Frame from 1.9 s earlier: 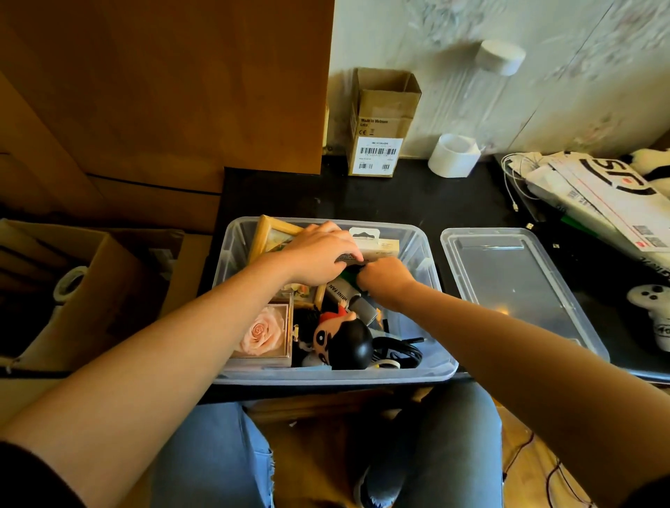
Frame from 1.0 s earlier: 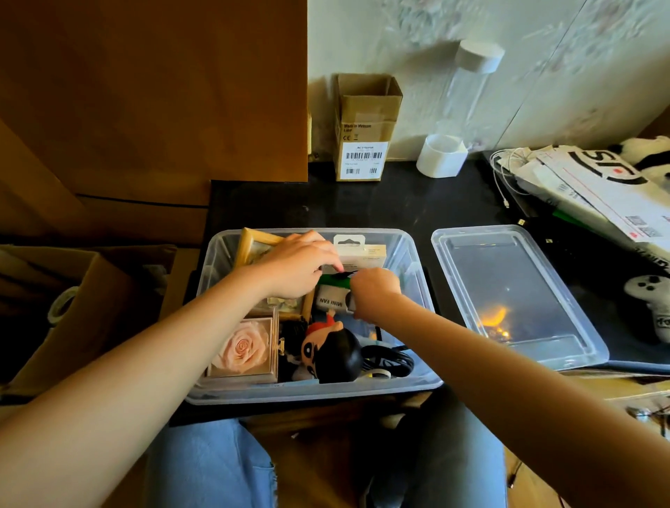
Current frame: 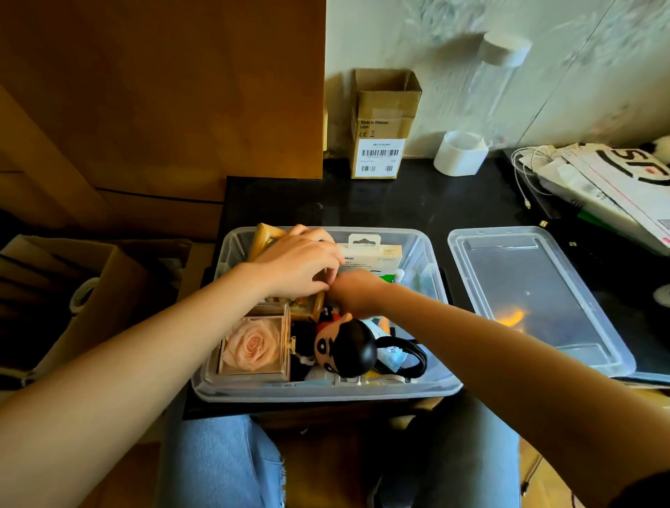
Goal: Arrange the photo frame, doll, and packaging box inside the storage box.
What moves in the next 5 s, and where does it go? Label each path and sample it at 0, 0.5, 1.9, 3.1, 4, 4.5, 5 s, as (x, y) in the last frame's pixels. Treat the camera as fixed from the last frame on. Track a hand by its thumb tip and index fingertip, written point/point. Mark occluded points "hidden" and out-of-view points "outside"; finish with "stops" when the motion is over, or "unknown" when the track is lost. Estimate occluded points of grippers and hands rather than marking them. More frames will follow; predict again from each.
grey mini fan: hidden hidden (352, 303) (348, 303) (362, 289) stops
green and white item: (389, 278) (389, 278) (362, 284) (387, 283) stops
left hand: (332, 287)/(332, 283) (316, 264)/(350, 269) (324, 266)/(359, 264) (328, 268)/(356, 270) (338, 277)/(354, 261) (343, 276)/(363, 264) (354, 351)/(374, 326)
right hand: (335, 305)/(331, 304) (335, 305)/(337, 307) (387, 291)/(383, 282) (351, 311)/(365, 318) (349, 263)/(388, 277) (368, 324)/(385, 325) (358, 327)/(374, 323)

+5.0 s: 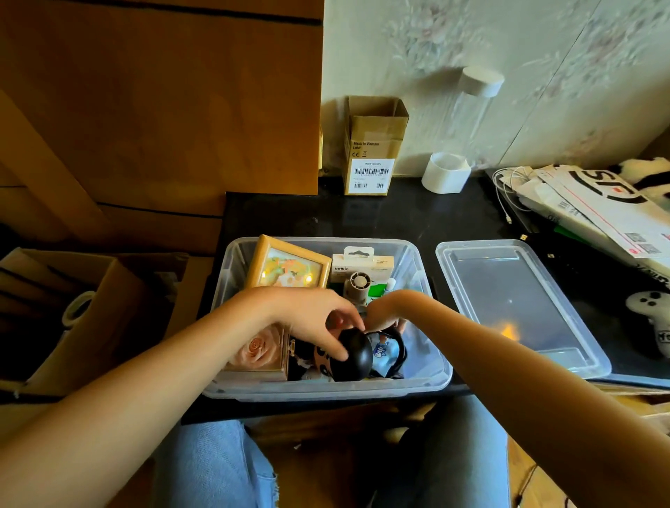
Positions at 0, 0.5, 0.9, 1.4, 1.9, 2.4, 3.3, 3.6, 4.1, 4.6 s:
cartoon boy doll: (345, 351) (342, 341) (335, 328) (332, 306) (323, 327) (321, 321) (318, 301) stops
coiled black cable with blue packet: (384, 353) (389, 357) (387, 358) (381, 325) (376, 327) (377, 305) (365, 270) (365, 271) (360, 263) (358, 262)
left hand: (350, 351)/(368, 328) (333, 367)/(358, 321) (329, 351)/(345, 305) (332, 311)/(343, 266) (364, 322)/(360, 278) (367, 303)/(349, 289) (358, 272)/(350, 255) (359, 273)/(343, 260) (353, 265)/(343, 255) (352, 267)/(346, 255)
right hand: (352, 333)/(368, 330) (359, 347)/(362, 324) (366, 351)/(364, 329) (359, 310)/(371, 303) (352, 310)/(363, 304) (375, 277)/(400, 269) (332, 363)/(321, 362) (337, 360)/(323, 367) (332, 358)/(320, 350) (393, 312)/(389, 303)

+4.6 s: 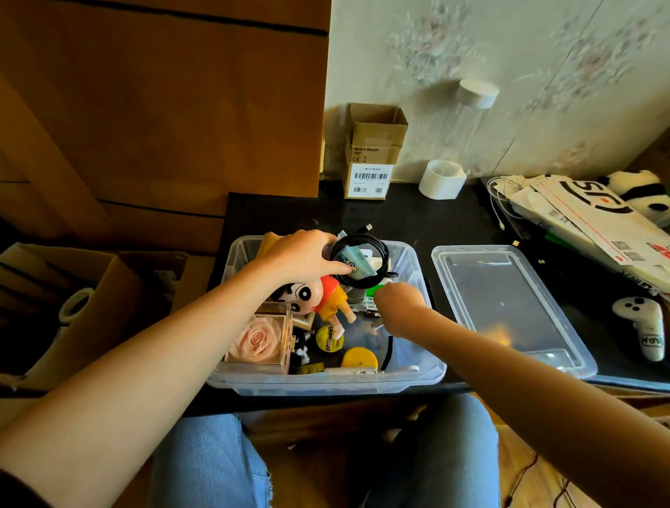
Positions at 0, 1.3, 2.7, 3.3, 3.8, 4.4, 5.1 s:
right hand: (390, 310)/(386, 302) (383, 312)/(378, 307) (347, 316)/(366, 321) (388, 319)/(383, 313) (378, 317)/(379, 311) (358, 337)/(378, 342) (303, 366)/(313, 359)

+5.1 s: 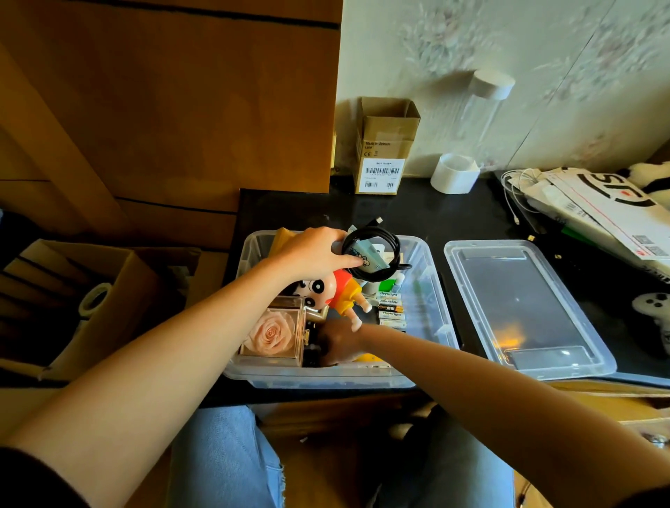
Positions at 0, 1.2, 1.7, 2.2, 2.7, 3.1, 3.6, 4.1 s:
right hand: (316, 360)/(325, 353) (393, 327)/(392, 320) (385, 327)/(392, 320) (388, 319)/(385, 311) (394, 330)/(390, 326) (398, 344)/(390, 334) (398, 323)/(393, 313) (380, 333)/(376, 313)

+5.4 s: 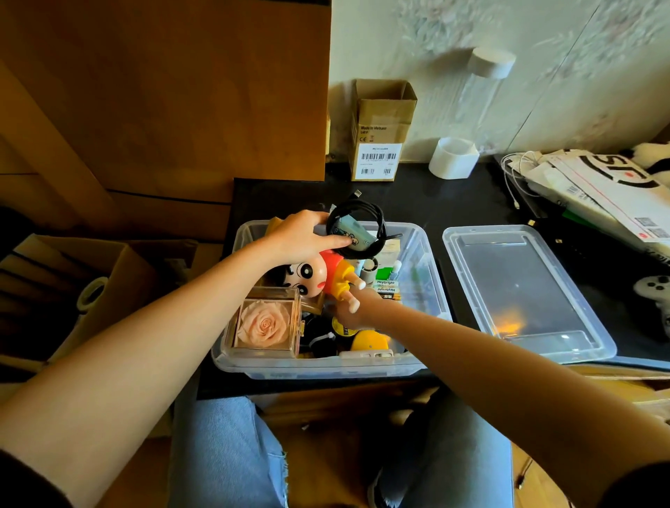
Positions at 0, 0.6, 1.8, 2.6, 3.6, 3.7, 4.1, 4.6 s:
right hand: (341, 308)/(341, 305) (341, 293)/(341, 301) (390, 319)/(386, 304) (401, 342)/(402, 345) (376, 312)/(364, 313) (358, 315)/(353, 313) (331, 309)/(327, 304) (312, 316)/(322, 300)

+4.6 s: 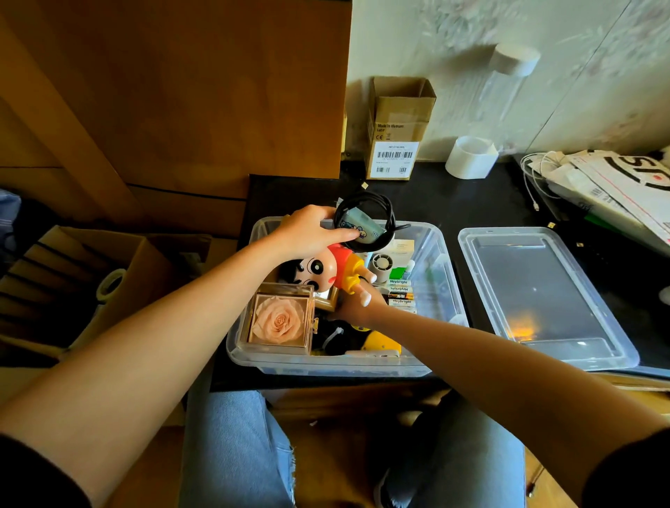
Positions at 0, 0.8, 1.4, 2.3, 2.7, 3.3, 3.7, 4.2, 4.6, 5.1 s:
plain yellow round case: (382, 342) (382, 342) (382, 342) (382, 342) (382, 342) (373, 342) (362, 340) stops
right hand: (324, 313)/(335, 298) (343, 323)/(345, 307) (421, 341)/(422, 337) (401, 340)/(403, 333) (402, 339)/(401, 324) (402, 342)/(392, 345) (404, 343)/(398, 327) (406, 335)/(401, 322) (410, 344)/(404, 330) (417, 343)/(404, 344)

